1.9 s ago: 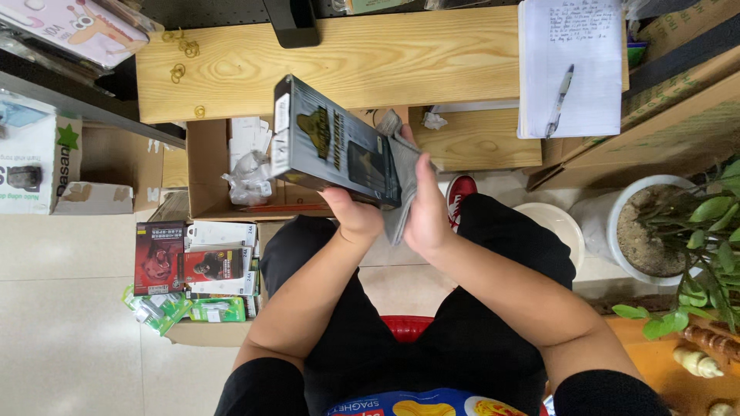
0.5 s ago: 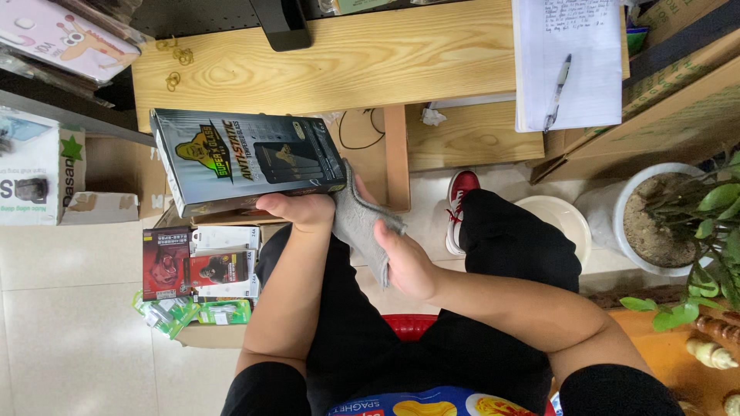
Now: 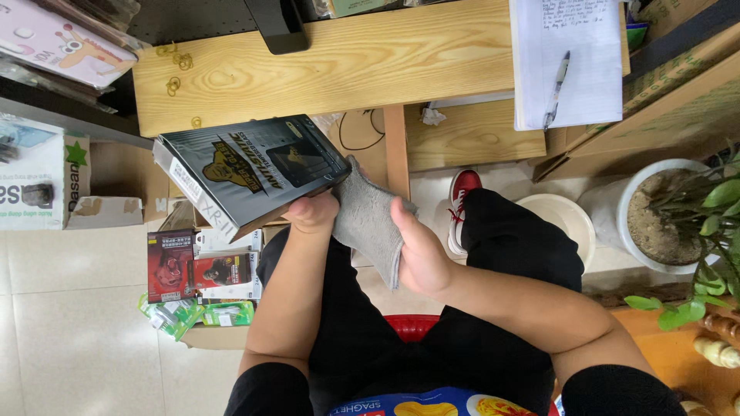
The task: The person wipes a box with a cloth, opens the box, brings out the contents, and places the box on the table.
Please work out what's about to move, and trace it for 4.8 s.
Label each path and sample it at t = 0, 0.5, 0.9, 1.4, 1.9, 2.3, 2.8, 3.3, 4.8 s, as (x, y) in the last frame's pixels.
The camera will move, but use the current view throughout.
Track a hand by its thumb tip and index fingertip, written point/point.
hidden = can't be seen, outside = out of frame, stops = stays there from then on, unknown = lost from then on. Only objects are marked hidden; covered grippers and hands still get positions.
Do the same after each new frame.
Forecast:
tempered glass screen protector box: (247, 171) (297, 172) (300, 141) (307, 130) (322, 130) stops
gray cloth: (368, 220) (388, 207) (400, 179) (390, 186) (392, 184) (387, 175) stops
left hand: (312, 195)/(265, 185) (313, 202)/(290, 166) (263, 168)/(289, 108) (263, 141)/(311, 104) (274, 116)/(320, 98) (276, 117)/(320, 102) (278, 117)/(320, 102) (272, 118)/(317, 100) (274, 116)/(324, 99)
right hand: (390, 197)/(354, 185) (411, 172)/(375, 144) (417, 171)/(394, 124) (396, 203)/(378, 146) (376, 195)/(369, 145) (377, 185)/(365, 144) (381, 181)/(373, 137) stops

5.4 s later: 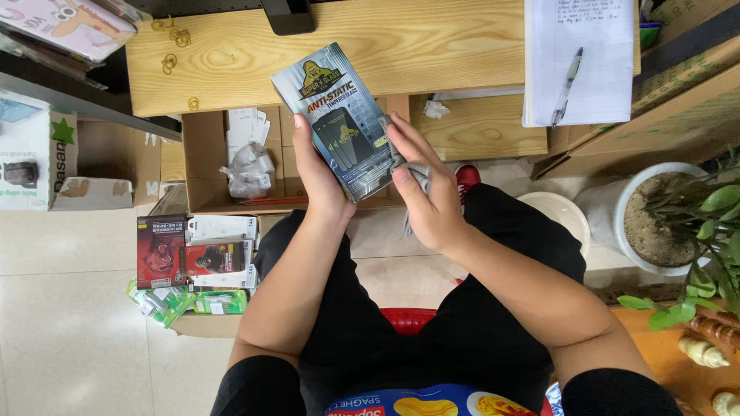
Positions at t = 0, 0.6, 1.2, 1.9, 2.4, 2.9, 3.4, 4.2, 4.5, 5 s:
tempered glass screen protector box: (335, 120) (335, 120) (365, 126) (406, 154) (401, 154) (400, 151) (401, 158) (406, 164) (389, 157) (316, 124)
gray cloth: (405, 168) (405, 168) (418, 160) (450, 134) (443, 128) (437, 129) (430, 139) (438, 131) (419, 137) (396, 177)
left hand: (290, 97)/(338, 87) (290, 94)/(338, 86) (323, 98)/(375, 94) (376, 145)/(408, 133) (370, 142)/(401, 133) (374, 141)/(399, 125) (391, 146)/(391, 121) (389, 143)/(401, 127) (363, 138)/(383, 129) (272, 107)/(307, 92)
right hand: (396, 167)/(387, 125) (397, 167)/(389, 123) (413, 159)/(406, 106) (468, 136)/(455, 78) (458, 138)/(439, 85) (449, 139)/(418, 102) (446, 133)/(411, 109) (465, 129)/(437, 84) (448, 149)/(423, 94) (425, 174)/(382, 132)

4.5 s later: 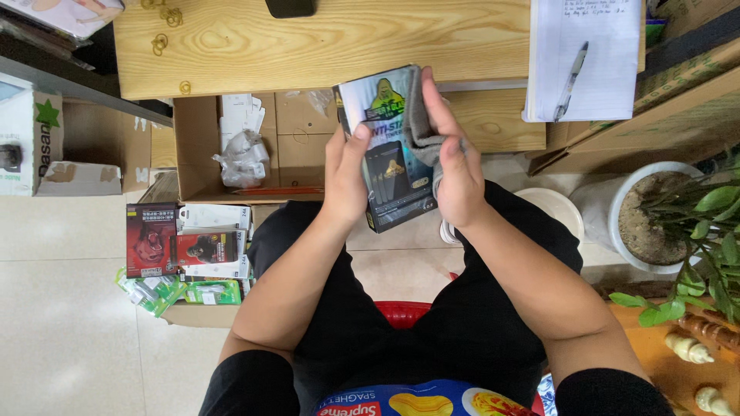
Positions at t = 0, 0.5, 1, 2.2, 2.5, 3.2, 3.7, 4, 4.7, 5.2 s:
tempered glass screen protector box: (388, 148) (314, 111) (297, 104) (406, 181) (409, 181) (356, 130) (306, 114) (412, 188) (308, 128) (340, 131)
gray cloth: (421, 127) (396, 168) (401, 175) (410, 122) (416, 125) (362, 168) (389, 160) (436, 98) (345, 180) (361, 165)
left hand: (362, 127)/(382, 118) (267, 91)/(305, 78) (245, 104)/(288, 67) (387, 133)/(403, 104) (408, 140)/(426, 96) (299, 107)/(368, 97) (268, 82)/(298, 73) (408, 148)/(427, 117) (260, 100)/(316, 93) (300, 106)/(292, 74)
right hand: (451, 140)/(426, 83) (426, 166)/(383, 122) (441, 146)/(391, 122) (378, 197)/(378, 122) (404, 169)/(418, 90) (344, 225)/(333, 164) (424, 156)/(399, 125) (446, 160)/(431, 90) (351, 249)/(322, 195) (366, 206)/(348, 155)

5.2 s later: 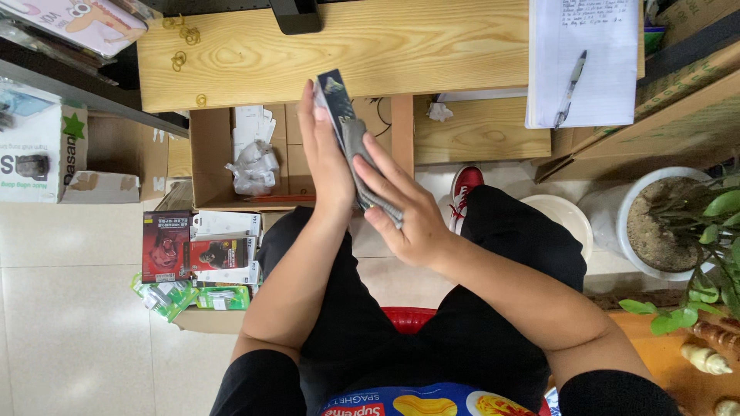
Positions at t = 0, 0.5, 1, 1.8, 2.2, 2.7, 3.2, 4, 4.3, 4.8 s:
tempered glass screen protector box: (346, 139) (401, 179) (352, 138) (410, 188) (394, 178) (377, 183) (354, 138) (379, 166) (381, 182) (383, 205)
gray cloth: (365, 169) (436, 110) (366, 174) (435, 123) (424, 113) (396, 131) (368, 166) (385, 154) stops
left hand: (309, 115)/(301, 85) (392, 129)/(379, 103) (321, 104)/(328, 92) (405, 146)/(389, 99) (377, 137)/(392, 130) (346, 117)/(376, 89) (286, 116)/(334, 84) (365, 123)/(391, 103) (370, 130)/(389, 102) (376, 136)/(384, 108)
right hand: (370, 208)/(353, 160) (448, 141)/(431, 92) (382, 235)/(349, 181) (449, 156)/(433, 102) (423, 144)/(423, 92) (365, 207)/(357, 146) (351, 242)/(325, 189) (350, 236)/(335, 178) (352, 235)/(335, 178) (354, 220)/(341, 169)

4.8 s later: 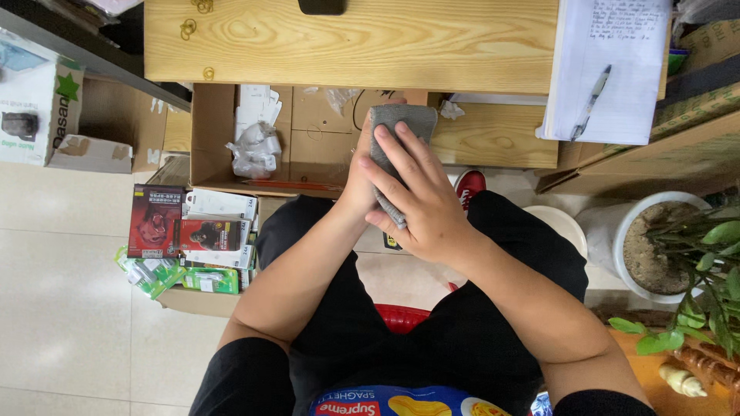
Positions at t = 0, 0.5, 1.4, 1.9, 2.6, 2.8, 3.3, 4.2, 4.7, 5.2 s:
tempered glass screen protector box: (392, 202) (393, 205) (393, 207) (412, 197) (378, 134) (399, 191) (399, 177) (397, 185) (352, 133) (361, 146)
gray cloth: (399, 150) (401, 150) (399, 148) (436, 128) (380, 160) (413, 126) (423, 115) (421, 122) (408, 162) (396, 179)
left hand: (393, 130)/(403, 102) (393, 133)/(407, 104) (396, 133)/(409, 105) (408, 135)/(438, 123) (336, 109)/(377, 86) (391, 112)/(424, 101) (362, 99)/(402, 93) (383, 83)/(427, 110) (284, 72)/(328, 64) (300, 71)/(360, 72)
right hand: (364, 215)/(357, 161) (363, 211)/(359, 160) (367, 203)/(362, 154) (440, 141)/(434, 92) (363, 218)/(353, 163) (399, 173)/(402, 116) (453, 155)/(425, 104) (383, 182)/(382, 124) (425, 181)/(408, 131) (379, 188)/(370, 136)

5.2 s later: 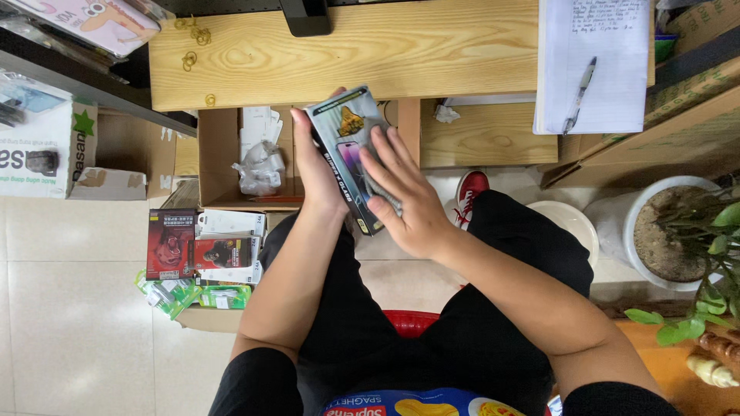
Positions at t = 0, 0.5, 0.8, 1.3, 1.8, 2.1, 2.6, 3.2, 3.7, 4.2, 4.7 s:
tempered glass screen protector box: (353, 158) (403, 184) (395, 178) (399, 178) (412, 167) (405, 157) (393, 173) (390, 190) (389, 202) (391, 205) (392, 210)
gray cloth: (387, 187) (431, 143) (430, 150) (432, 155) (438, 147) (443, 150) (412, 158) (410, 159) (406, 169) stops
left hand: (289, 95)/(347, 90) (390, 149)/(412, 117) (409, 173)/(407, 121) (419, 200)/(417, 145) (415, 202)/(413, 129) (410, 176)/(401, 117) (393, 147)/(392, 111) (391, 139)/(399, 116) (391, 134)/(403, 119) (390, 133)/(404, 122) (391, 133)/(406, 127)
right hand: (371, 197)/(359, 149) (451, 156)/(429, 101) (441, 219)/(403, 151) (441, 229)/(395, 169) (453, 151)/(422, 120) (475, 155)/(443, 111) (392, 216)/(398, 149) (384, 196)/(394, 141) (382, 187)/(390, 134) stops

